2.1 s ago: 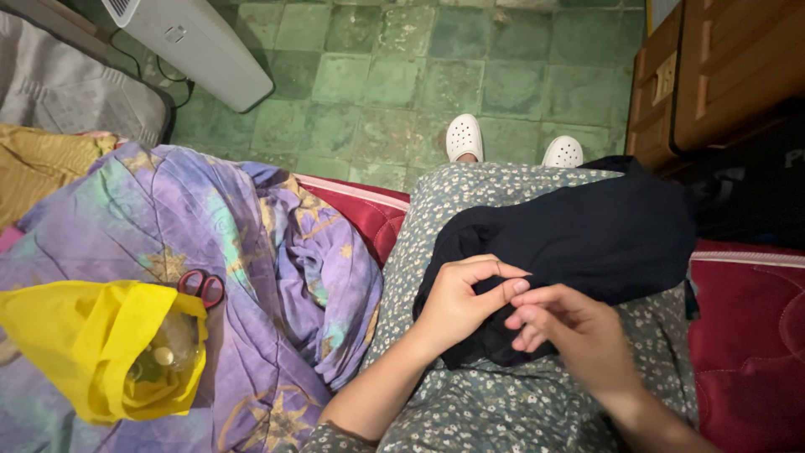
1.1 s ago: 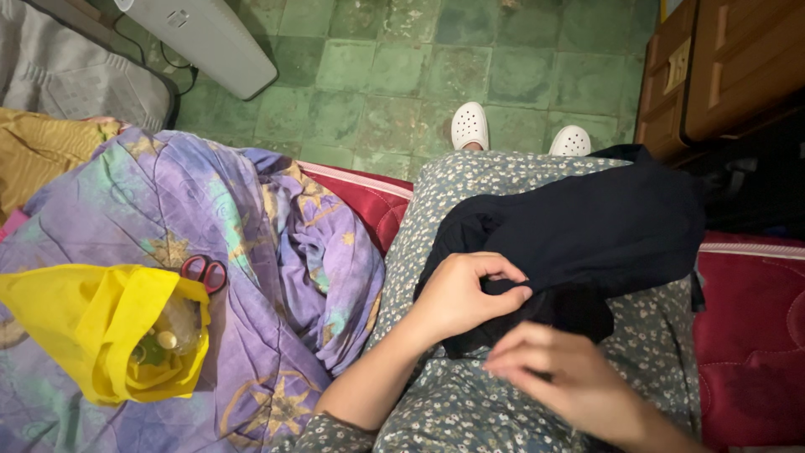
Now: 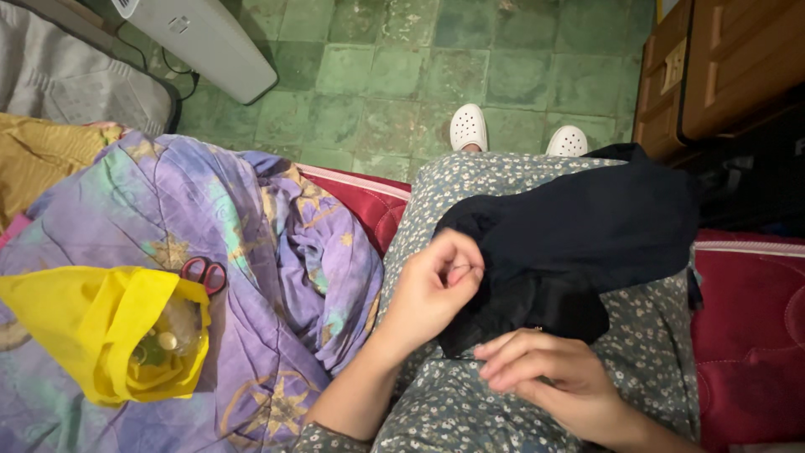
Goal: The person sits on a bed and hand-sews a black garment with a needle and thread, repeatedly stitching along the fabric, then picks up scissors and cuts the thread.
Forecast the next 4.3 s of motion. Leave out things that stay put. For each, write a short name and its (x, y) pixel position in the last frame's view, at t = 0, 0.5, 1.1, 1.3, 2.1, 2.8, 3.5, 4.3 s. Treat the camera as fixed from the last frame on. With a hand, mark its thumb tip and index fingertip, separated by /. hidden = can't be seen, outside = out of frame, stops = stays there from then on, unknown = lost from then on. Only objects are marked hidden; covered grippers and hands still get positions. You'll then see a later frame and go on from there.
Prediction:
sewing needle with thread: (469, 359) (468, 360) (516, 288) (517, 285) (522, 291) (520, 293) (519, 294) (517, 287)
left hand: (485, 269)/(481, 268) (505, 263)/(501, 242) (506, 270)/(496, 257) (506, 276)/(501, 268) (503, 289)/(499, 284) (504, 291)/(499, 288) (505, 291)/(498, 292) (499, 286)/(498, 278)
right hand: (504, 389)/(499, 386) (491, 381)/(489, 371) (525, 298)/(526, 289) (523, 294)/(528, 282) (530, 306)/(532, 295) (529, 309)/(531, 298) (527, 308)/(529, 297) (524, 295)/(531, 287)

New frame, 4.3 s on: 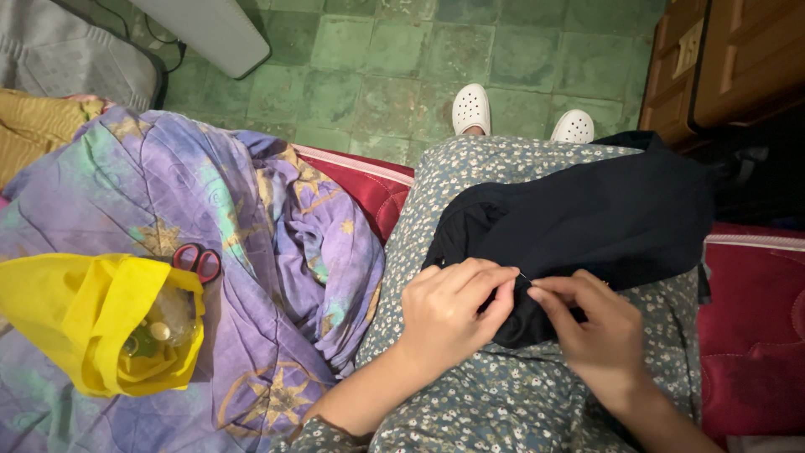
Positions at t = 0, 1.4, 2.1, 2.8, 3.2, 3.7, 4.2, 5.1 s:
black garment: (571, 228) (558, 224) (565, 242) (567, 245) (570, 242) (565, 243) (577, 231) (575, 231)
sewing needle with thread: (527, 282) (553, 258) (591, 195) (641, 85) (668, 35) (599, 103) (477, 391) (511, 326)
left hand: (510, 282)/(510, 274) (519, 294)/(525, 258) (525, 286)/(531, 253) (531, 280)/(529, 268) (532, 284)/(521, 275) (530, 292)/(521, 276) (455, 248)/(498, 253) (518, 263)/(511, 241)
right hand: (534, 290)/(541, 282) (561, 247)/(560, 251) (616, 172)/(615, 174) (663, 50)/(658, 55) (702, 1)/(686, 15) (616, 77)/(608, 83) (498, 388)/(498, 385) (530, 314)/(523, 312)

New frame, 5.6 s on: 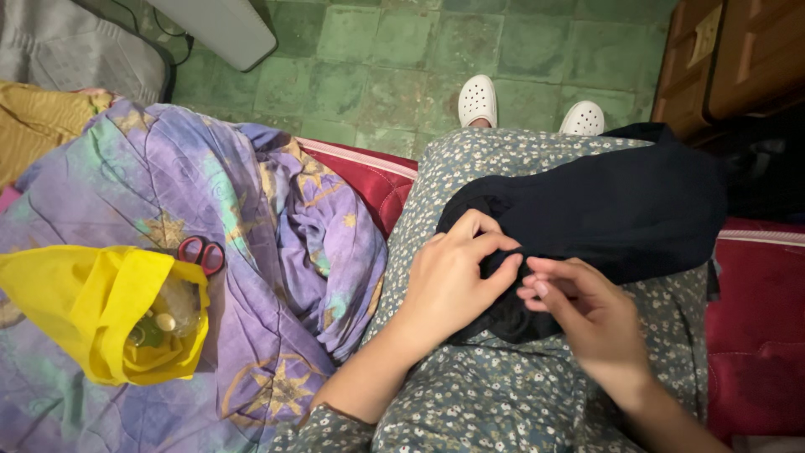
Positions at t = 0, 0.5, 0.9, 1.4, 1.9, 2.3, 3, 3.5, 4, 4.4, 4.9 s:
sewing needle with thread: (532, 281) (532, 259) (531, 259) (531, 259) (528, 260) (529, 263) (525, 263) (528, 264) (533, 264) (528, 249) (535, 256)
left hand: (517, 261)/(510, 252) (513, 259)/(513, 251) (514, 262)/(518, 250) (512, 262)/(515, 254) (513, 266)/(516, 255) (515, 269)/(513, 262) (515, 273)/(512, 267) (514, 270)/(511, 261) (522, 273)/(523, 256) (523, 276)/(524, 270) (521, 283)/(531, 259)
right hand: (541, 285)/(531, 264) (542, 277)/(544, 259) (541, 278)/(543, 260) (542, 276)/(542, 260) (541, 279)/(541, 261) (540, 281)/(540, 263) (536, 280)/(538, 265) (541, 277)/(544, 266) (539, 276)/(550, 263) (539, 275)/(533, 256) (535, 273)/(539, 253)

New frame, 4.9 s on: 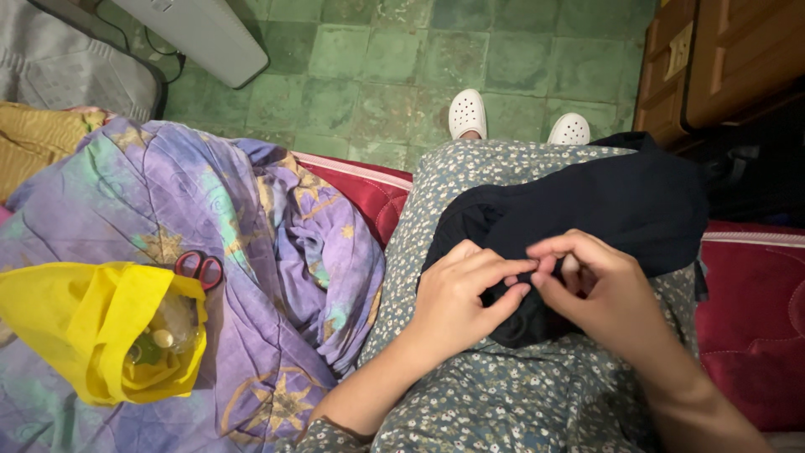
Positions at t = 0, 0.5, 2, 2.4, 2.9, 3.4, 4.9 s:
black garment: (566, 224) (566, 219) (561, 244) (560, 243) (562, 242) (567, 240) (571, 233)
sewing needle with thread: (535, 263) (533, 259) (595, 169) (634, 116) (672, 68) (720, 33) (531, 304)
left hand: (521, 290)/(531, 267) (523, 289)/(532, 257) (525, 279)/(513, 220) (529, 275)/(532, 258) (528, 277)/(530, 264) (526, 276)/(524, 265) (477, 261)/(491, 240)
right hand: (535, 280)/(538, 261) (530, 270)/(542, 261) (620, 149)/(627, 149) (658, 95)/(668, 90) (694, 50)/(694, 54) (730, 27)/(720, 38) (541, 298)/(538, 294)

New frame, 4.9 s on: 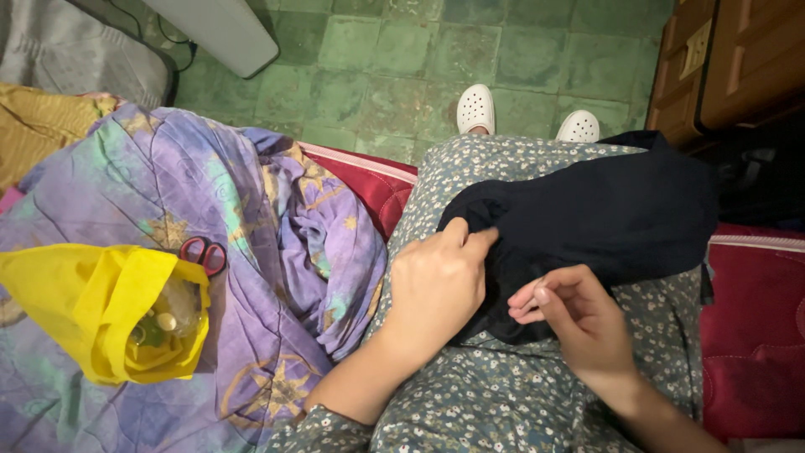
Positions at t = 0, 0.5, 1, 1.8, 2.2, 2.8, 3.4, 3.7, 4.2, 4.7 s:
sewing needle with thread: (532, 298) (537, 283) (525, 298) (539, 264) (538, 267) (537, 267) (534, 268) (534, 268) stops
left hand: (478, 252)/(493, 232) (514, 258)/(507, 249) (499, 232)/(504, 201) (509, 260)/(524, 211) (513, 268)/(528, 224) (518, 268)/(524, 223) (515, 268)/(522, 222) (516, 268)/(526, 224) (521, 277)/(537, 239) (517, 273)/(521, 216)
right hand: (542, 292)/(539, 288) (542, 285)/(538, 277) (538, 303)/(534, 296) (548, 276)/(549, 264) (551, 286)/(552, 270) (551, 288)/(551, 271) (547, 288)/(547, 271) (547, 289)/(545, 270) (543, 283)/(542, 270) (535, 279)/(542, 270)

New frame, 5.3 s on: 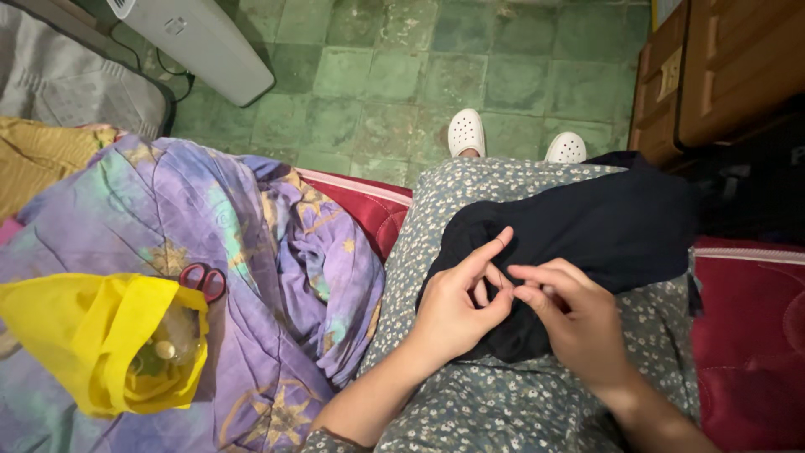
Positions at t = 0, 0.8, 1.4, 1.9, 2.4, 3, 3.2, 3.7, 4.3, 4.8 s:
black garment: (562, 240) (573, 238) (617, 205) (578, 258) (573, 258) (570, 259) (540, 264) (540, 264) (540, 258) (553, 259)
sewing needle with thread: (514, 286) (510, 290) (525, 254) (581, 173) (603, 124) (624, 94) (584, 205) (545, 307) (523, 307) (518, 295)
left hand: (509, 295)/(508, 230) (514, 299)/(511, 230) (520, 294)/(510, 225) (523, 296)/(503, 257) (524, 297)/(530, 277) (508, 289)/(505, 260) (489, 274)/(535, 293) (490, 285)/(495, 282) (484, 287)/(494, 255) (503, 281)/(495, 275)
right hand: (523, 292)/(517, 269) (514, 303)/(521, 287) (532, 253)/(534, 255) (589, 183)/(585, 174) (610, 133)/(607, 125) (626, 98)/(625, 103) (593, 204)/(591, 208) (558, 304)/(550, 304) (533, 301)/(533, 290) (524, 302)/(521, 289)

